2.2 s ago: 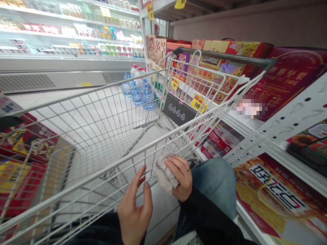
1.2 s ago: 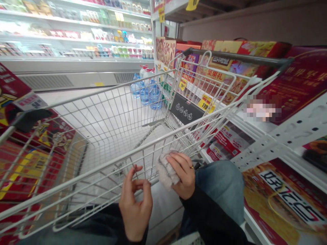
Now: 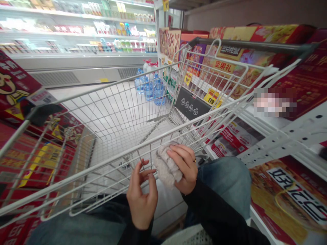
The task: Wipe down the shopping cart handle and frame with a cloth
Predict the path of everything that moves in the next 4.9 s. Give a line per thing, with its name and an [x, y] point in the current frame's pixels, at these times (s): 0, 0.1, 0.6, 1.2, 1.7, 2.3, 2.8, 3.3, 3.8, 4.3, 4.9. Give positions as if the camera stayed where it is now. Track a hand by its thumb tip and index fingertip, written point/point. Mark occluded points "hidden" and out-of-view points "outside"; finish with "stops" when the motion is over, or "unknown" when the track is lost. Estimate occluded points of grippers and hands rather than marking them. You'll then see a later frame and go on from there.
light gray cloth: [167, 165] [166, 167] [161, 171] [156, 177] [150, 182] [147, 181] [145, 183] [145, 177] [142, 182] [127, 181] [123, 196]
left hand: [152, 176]/[143, 162] [152, 175]/[143, 162] [153, 177]/[142, 162] [152, 181]/[141, 163] [122, 189]/[99, 186] [127, 186]/[114, 178] [127, 186]/[116, 177] [129, 183]/[115, 176] [131, 188]/[114, 177] [109, 195]/[93, 186] [110, 195]/[95, 185]
right hand: [170, 167]/[168, 153] [170, 168]/[167, 156] [166, 171]/[162, 159] [161, 175]/[157, 163] [155, 179]/[148, 169] [153, 181]/[146, 169] [150, 182]/[143, 169] [152, 178]/[144, 165] [149, 182]/[142, 170] [138, 182]/[128, 169] [130, 190]/[119, 184]

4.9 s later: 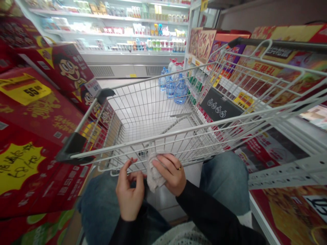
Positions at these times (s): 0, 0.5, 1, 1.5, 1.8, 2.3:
light gray cloth: [155, 174] [145, 175] [142, 178] [133, 182] [126, 183] [120, 186]
left hand: [141, 171]/[131, 160] [142, 174]/[131, 161] [142, 178]/[131, 162] [112, 181]/[101, 173] [120, 172]/[109, 163] [113, 177]/[104, 165]
right hand: [160, 171]/[154, 162] [154, 173]/[145, 162] [151, 175]/[142, 165] [144, 178]/[132, 167] [134, 179]/[125, 170] [128, 180]/[118, 172]

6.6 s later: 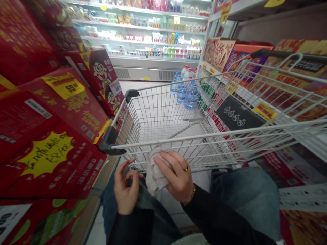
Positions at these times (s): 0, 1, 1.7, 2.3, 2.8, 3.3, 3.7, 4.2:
light gray cloth: [156, 171] [176, 166] [193, 164] [199, 159] [207, 156] [232, 150] [216, 152] [250, 145]
left hand: [138, 170]/[128, 161] [140, 171]/[126, 163] [141, 171]/[126, 163] [165, 162]/[149, 151] [183, 162]/[176, 149] [179, 160]/[172, 150] stops
right hand: [167, 170]/[156, 158] [184, 166]/[178, 152] [199, 165]/[194, 149] [208, 160]/[203, 146] [215, 158]/[213, 143] [234, 151]/[241, 138] [221, 156]/[222, 140] [250, 146]/[262, 134]

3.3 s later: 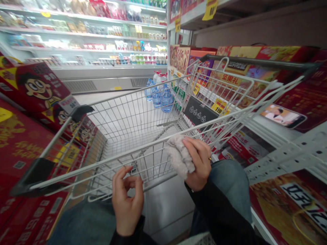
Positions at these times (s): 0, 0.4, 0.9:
light gray cloth: [179, 156] [163, 163] [196, 147]
right hand: [183, 156]/[183, 144] [171, 164]/[167, 149] [197, 147]/[202, 134]

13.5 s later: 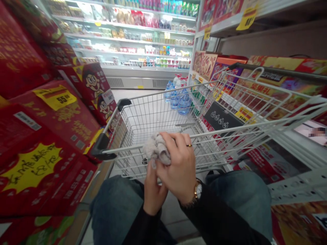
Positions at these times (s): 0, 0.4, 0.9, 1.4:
light gray cloth: [156, 150] [130, 156] [115, 159] [120, 160]
right hand: [159, 155]/[156, 136] [138, 161]/[134, 141] [125, 163]/[119, 147] [130, 164]/[121, 147]

